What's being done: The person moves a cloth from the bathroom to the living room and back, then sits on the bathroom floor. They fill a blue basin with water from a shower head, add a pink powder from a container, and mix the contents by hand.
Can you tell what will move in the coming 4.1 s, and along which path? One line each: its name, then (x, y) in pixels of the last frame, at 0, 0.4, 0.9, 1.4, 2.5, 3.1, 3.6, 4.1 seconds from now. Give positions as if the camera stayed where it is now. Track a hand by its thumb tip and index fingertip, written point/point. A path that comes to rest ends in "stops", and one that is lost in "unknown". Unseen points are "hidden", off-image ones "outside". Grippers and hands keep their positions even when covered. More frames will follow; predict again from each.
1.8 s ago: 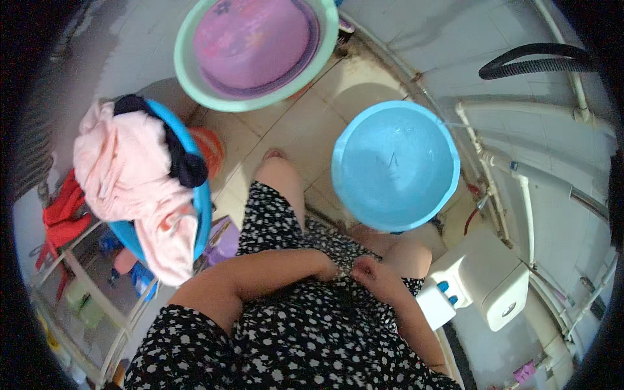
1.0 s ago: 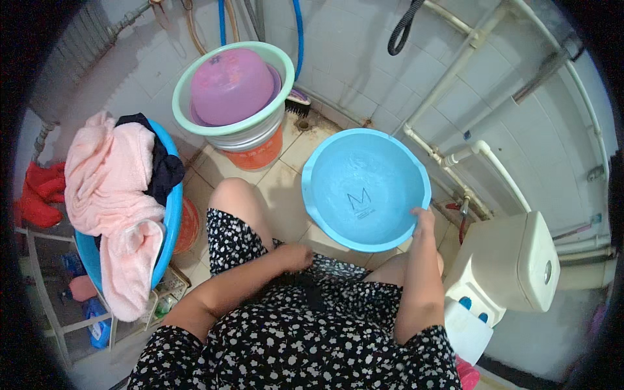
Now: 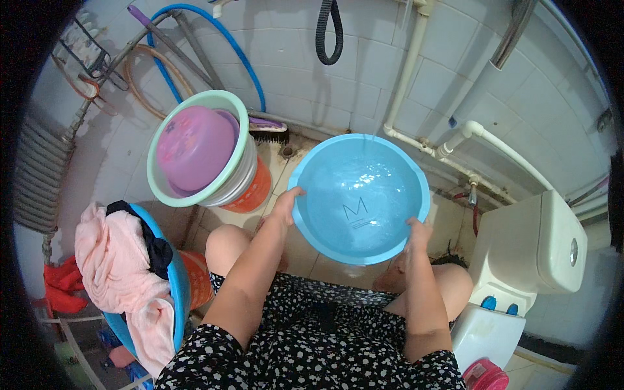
pink plastic jar: (481, 375) (481, 375) (481, 375) (481, 375) (481, 375) (482, 363) (493, 355) (584, 249)
pink jar lid: (494, 383) (494, 383) (494, 383) (494, 383) (494, 383) (497, 367) (507, 361) (599, 279)
left hand: (304, 191)/(306, 190) (299, 183)/(293, 163) (308, 204)/(307, 195) (311, 212)/(311, 203) (406, 231)/(410, 229) (463, 322)/(488, 305) (476, 367)/(516, 331) (569, 280)/(591, 221)
right hand: (409, 221)/(413, 209) (411, 216)/(425, 191) (399, 217)/(405, 198) (409, 211)/(411, 199) (504, 365)/(538, 350) (478, 370)/(515, 364) (487, 366)/(528, 352) unknown

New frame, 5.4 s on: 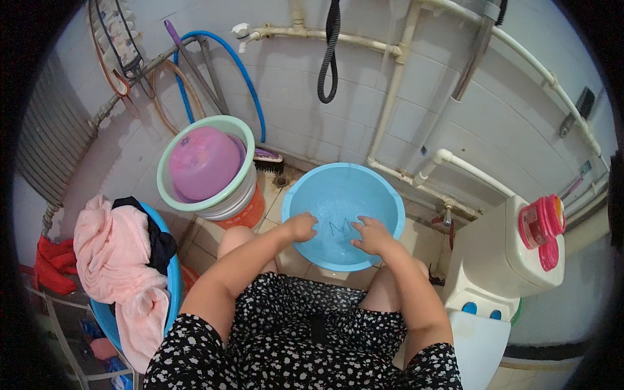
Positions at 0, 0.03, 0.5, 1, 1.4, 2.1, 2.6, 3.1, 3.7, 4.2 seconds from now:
left hand: (315, 234)/(315, 223) (316, 236)/(316, 224) (325, 239)/(326, 236) (319, 224)/(323, 224) (321, 223)/(325, 217) (331, 213)/(337, 196) (318, 195)/(320, 181) (183, 154)/(169, 153) (183, 148)/(180, 155) (177, 158)/(186, 163)

